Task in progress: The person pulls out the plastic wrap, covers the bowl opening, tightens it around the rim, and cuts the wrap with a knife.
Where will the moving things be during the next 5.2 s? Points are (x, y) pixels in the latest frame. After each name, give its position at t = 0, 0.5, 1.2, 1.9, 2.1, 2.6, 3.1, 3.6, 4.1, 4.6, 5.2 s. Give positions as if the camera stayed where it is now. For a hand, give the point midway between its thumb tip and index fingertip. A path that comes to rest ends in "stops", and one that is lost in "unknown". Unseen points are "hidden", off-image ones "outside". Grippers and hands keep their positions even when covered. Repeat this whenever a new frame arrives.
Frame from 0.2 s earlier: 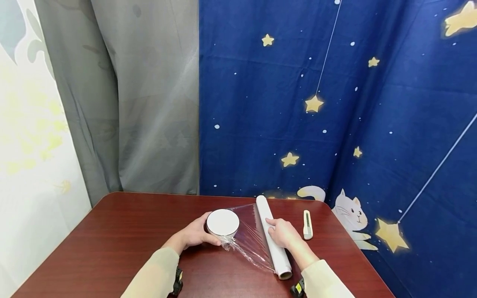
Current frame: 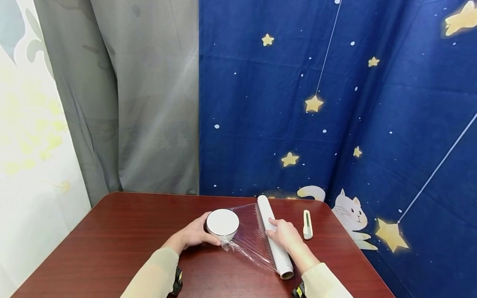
cream utility knife: (308, 224) (308, 224) (308, 224) (308, 224) (308, 224) (308, 224) (306, 221) (309, 221) (309, 211) (305, 207) (305, 205)
right hand: (264, 226) (273, 226) (278, 231) (278, 232) (278, 233) (287, 225) (308, 228) (304, 225) (302, 215) (301, 212) (300, 208)

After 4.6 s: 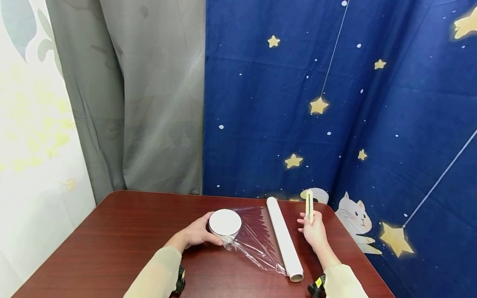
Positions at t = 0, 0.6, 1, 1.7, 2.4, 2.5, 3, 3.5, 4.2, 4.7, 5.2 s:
cream utility knife: (309, 209) (310, 207) (307, 209) (303, 211) (304, 214) (304, 214) (303, 213) (295, 208) (284, 204) (279, 206) (278, 206)
left hand: (216, 228) (216, 228) (216, 228) (216, 229) (212, 230) (209, 231) (209, 202) (239, 197) unknown
right hand: (305, 214) (303, 210) (300, 210) (297, 209) (297, 212) (296, 212) (295, 211) (287, 207) (276, 207) (272, 208) (271, 210)

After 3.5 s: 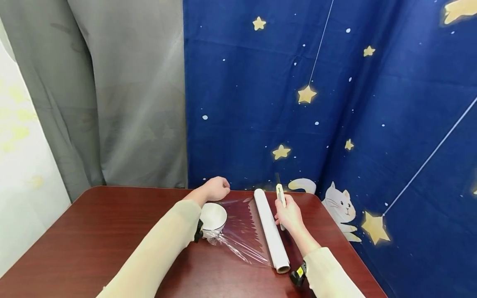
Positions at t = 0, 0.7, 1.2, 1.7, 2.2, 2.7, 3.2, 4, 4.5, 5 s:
cream utility knife: (281, 202) (269, 199) (264, 201) (262, 202) (261, 201) (261, 207) (258, 208) stops
right hand: (274, 200) (263, 200) (259, 200) (259, 203) (257, 203) (255, 207) (252, 209) (250, 214) (252, 207) (249, 209)

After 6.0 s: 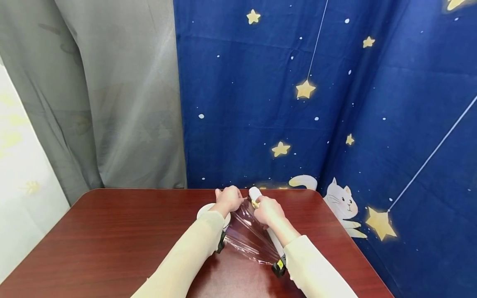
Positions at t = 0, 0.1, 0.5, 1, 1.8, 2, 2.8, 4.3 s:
cream utility knife: (256, 204) (256, 204) (254, 204) (254, 205) (253, 206) (255, 208) (262, 215) (286, 242)
left hand: (239, 202) (239, 202) (239, 201) (238, 202) (238, 202) (236, 202) (233, 203) (229, 200)
right hand: (253, 207) (252, 206) (252, 206) (251, 207) (252, 209) (254, 209) (262, 217) (288, 242)

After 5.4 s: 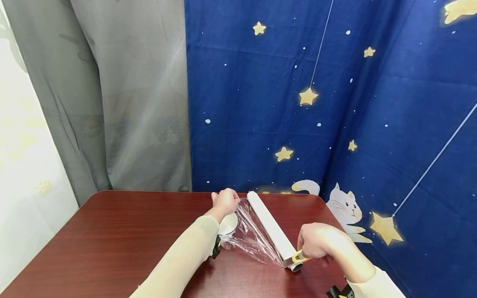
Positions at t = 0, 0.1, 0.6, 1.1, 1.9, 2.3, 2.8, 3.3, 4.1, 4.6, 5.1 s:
cream utility knife: (300, 257) (300, 258) (303, 259) (308, 274) (300, 266) (297, 264) (285, 238) (279, 216) (277, 212) (287, 214) (297, 219)
left hand: (234, 203) (234, 203) (235, 202) (233, 199) (229, 194) (215, 202) (211, 222) (212, 228) stops
right hand: (301, 257) (302, 258) (303, 261) (310, 270) (303, 267) (295, 264) (284, 241) (273, 215) (273, 208) (286, 206) (294, 214)

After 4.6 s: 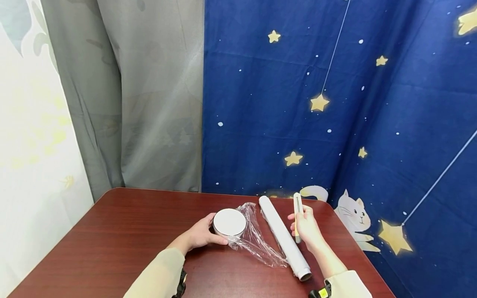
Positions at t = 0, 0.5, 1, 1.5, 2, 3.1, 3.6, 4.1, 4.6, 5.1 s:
cream utility knife: (298, 215) (307, 222) (308, 229) stops
clear plastic wrap sheet: (254, 237) (254, 237) (254, 237) (254, 237) (253, 240) (252, 251) (254, 249) (252, 245) (245, 238) (242, 238)
right hand: (294, 210) (303, 218) (306, 230) (288, 208) (236, 216) (232, 234) (236, 240) (246, 240) (241, 238) (240, 233)

